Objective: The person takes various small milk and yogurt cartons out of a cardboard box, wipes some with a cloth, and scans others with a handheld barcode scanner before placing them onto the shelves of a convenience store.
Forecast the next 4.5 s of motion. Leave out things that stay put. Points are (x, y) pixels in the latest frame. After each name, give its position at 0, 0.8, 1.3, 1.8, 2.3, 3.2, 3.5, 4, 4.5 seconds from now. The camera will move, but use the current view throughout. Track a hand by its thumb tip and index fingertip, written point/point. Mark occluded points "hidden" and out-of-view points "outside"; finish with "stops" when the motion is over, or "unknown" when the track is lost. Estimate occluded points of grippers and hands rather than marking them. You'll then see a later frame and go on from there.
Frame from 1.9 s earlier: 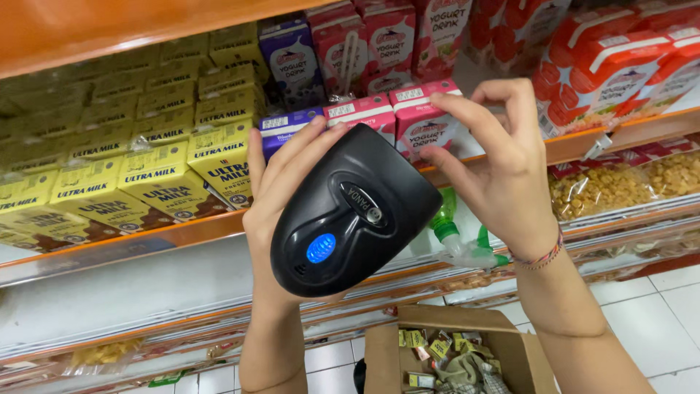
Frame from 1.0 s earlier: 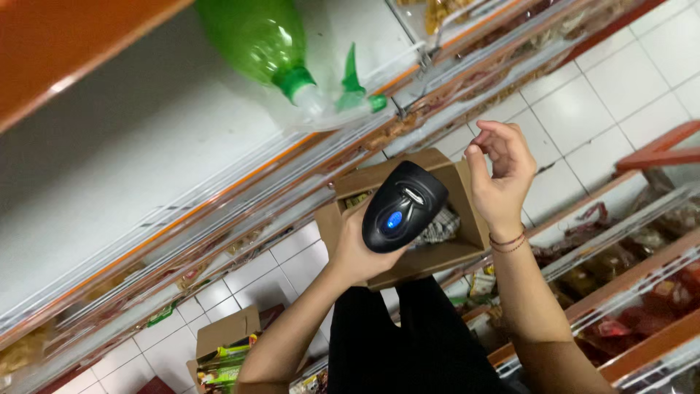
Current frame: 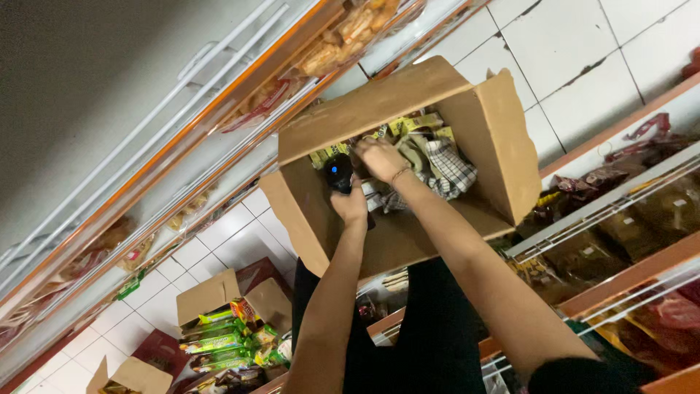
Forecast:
black barcode scanner: (339, 173) (335, 156) (333, 172) (387, 297) (414, 347) hidden hidden hidden hidden
red yogurt drink carton: hidden hidden (364, 146) (502, 175) (556, 178) hidden hidden hidden hidden
left hand: (355, 176)/(350, 175) (356, 158)/(353, 159) (360, 187)/(354, 186) (406, 325)/(394, 288) (419, 376)/(409, 336) unknown
right hand: (364, 158)/(356, 150) (363, 161)/(360, 132) (376, 147)/(376, 130) (480, 251)/(474, 116) (546, 271)/(529, 95) unknown

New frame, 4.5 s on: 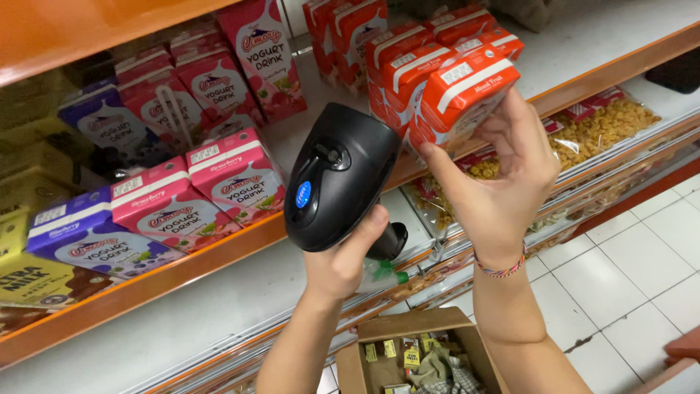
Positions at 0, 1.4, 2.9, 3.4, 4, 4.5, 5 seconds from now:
black barcode scanner: (339, 177) (352, 192) (463, 361) (412, 359) (410, 350) (401, 347) (401, 347)
red yogurt drink carton: (465, 96) (434, 103) hidden hidden hidden hidden hidden
checkered cloth: (459, 381) (459, 381) (459, 381) (469, 369) (463, 349) (459, 347) (456, 356)
olive green cloth: (433, 369) (433, 369) hidden (442, 345) (454, 327) (446, 322) (446, 322)
left hand: (383, 215)/(373, 189) (394, 224)/(386, 206) (483, 387)/(470, 365) (422, 373)/(411, 363) (419, 364)/(410, 356) (413, 358)/(403, 355) (413, 358)/(402, 354)
right hand: (426, 141)/(492, 83) (406, 144)/(442, 69) (504, 338)/(504, 326) (432, 381)/(423, 359) (441, 337)/(435, 329) (421, 357)/(424, 347) (404, 354)/(408, 347)

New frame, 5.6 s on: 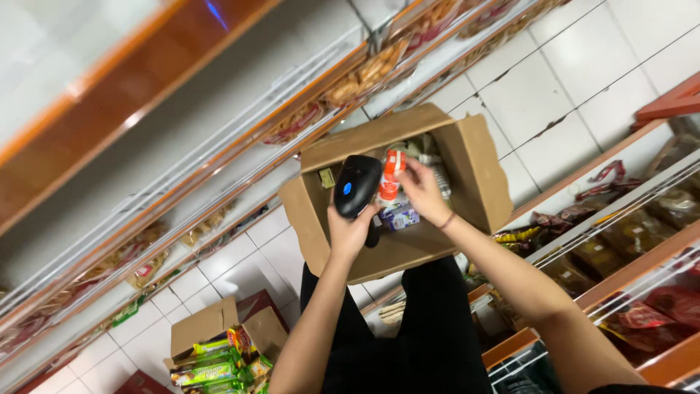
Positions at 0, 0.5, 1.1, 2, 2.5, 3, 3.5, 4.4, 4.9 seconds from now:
black barcode scanner: (357, 186) (422, 238) (463, 267) (221, 173) hidden hidden hidden hidden hidden
red yogurt drink carton: (392, 176) (487, 154) (546, 128) outside hidden hidden hidden hidden hidden
left hand: (376, 206)/(367, 193) (440, 269)/(426, 225) (476, 298)/(467, 258) (340, 211)/(306, 172) unknown
right hand: (396, 173)/(391, 163) (511, 150)/(479, 125) (581, 121)/(550, 80) unknown

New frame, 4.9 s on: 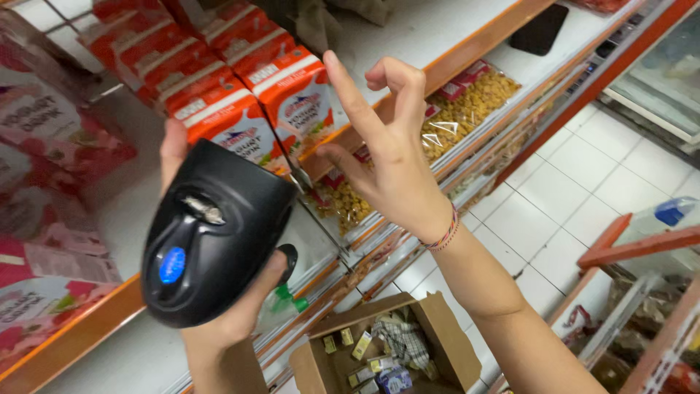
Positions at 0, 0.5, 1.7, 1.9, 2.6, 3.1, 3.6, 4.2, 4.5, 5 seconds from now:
black barcode scanner: (215, 233) (408, 348) (380, 339) (380, 335) (367, 339) (375, 337) (383, 353) outside outside outside
purple yogurt drink carton: (394, 380) (394, 380) (394, 380) (394, 380) (393, 374) (393, 370) (426, 338) (468, 335) (471, 335) (430, 336)
checkered cloth: (402, 340) hidden (401, 323) (398, 332) (356, 336) stops
left hand: (287, 253)/(175, 148) (417, 384)/(412, 318) (387, 354)/(380, 344) (386, 351)/(382, 344) (374, 353)/(365, 352) (383, 351)/(378, 352) (395, 370)/(393, 373) outside outside outside
right hand: (322, 151)/(331, 66) (450, 248)/(467, 217) (395, 353)/(413, 326) (397, 341)/(403, 320) (385, 375)/(384, 376) (399, 368)/(397, 365) (434, 332)/(421, 319) (470, 339)/(457, 298) (473, 341)/(458, 293) (440, 325)/(417, 304)

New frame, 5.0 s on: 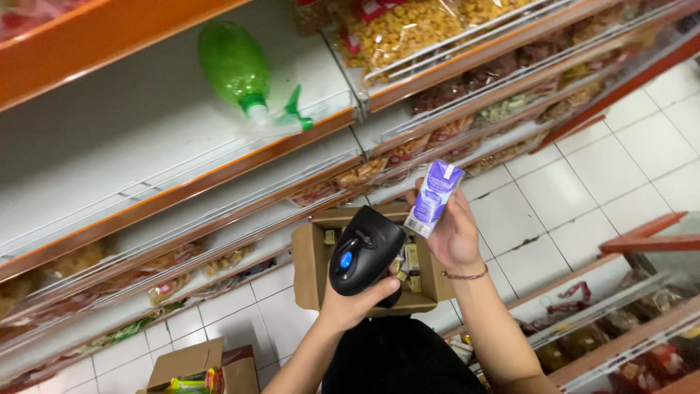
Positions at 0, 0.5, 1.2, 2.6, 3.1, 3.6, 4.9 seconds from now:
black barcode scanner: (365, 251) (154, 209) outside outside outside (65, 178) (369, 226)
purple yogurt drink carton: (433, 198) (305, 90) outside outside outside (72, 7) (72, 7)
left hand: (397, 283)/(388, 260) (207, 217)/(165, 173) outside outside outside (74, 161)/(58, 134) (369, 239)/(364, 229)
right hand: (450, 195)/(433, 170) (262, 112)/(292, 36) outside outside outside outside (378, 269)/(376, 266)

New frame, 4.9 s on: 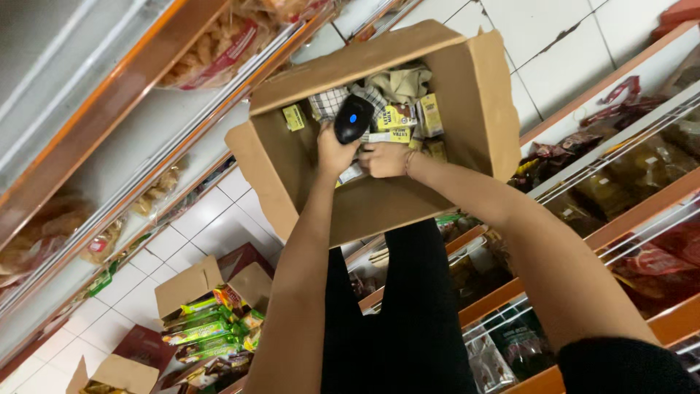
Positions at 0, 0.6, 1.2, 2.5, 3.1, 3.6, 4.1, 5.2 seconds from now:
black barcode scanner: (353, 118) (352, 116) (348, 193) outside hidden hidden hidden hidden
purple yogurt drink carton: hidden (372, 170) (429, 109) hidden hidden hidden hidden hidden
left hand: (358, 139)/(347, 125) (358, 137)/(347, 123) (375, 219)/(349, 177) outside unknown
right hand: (376, 170)/(373, 166) (387, 168)/(373, 158) (426, 133)/(434, 80) unknown

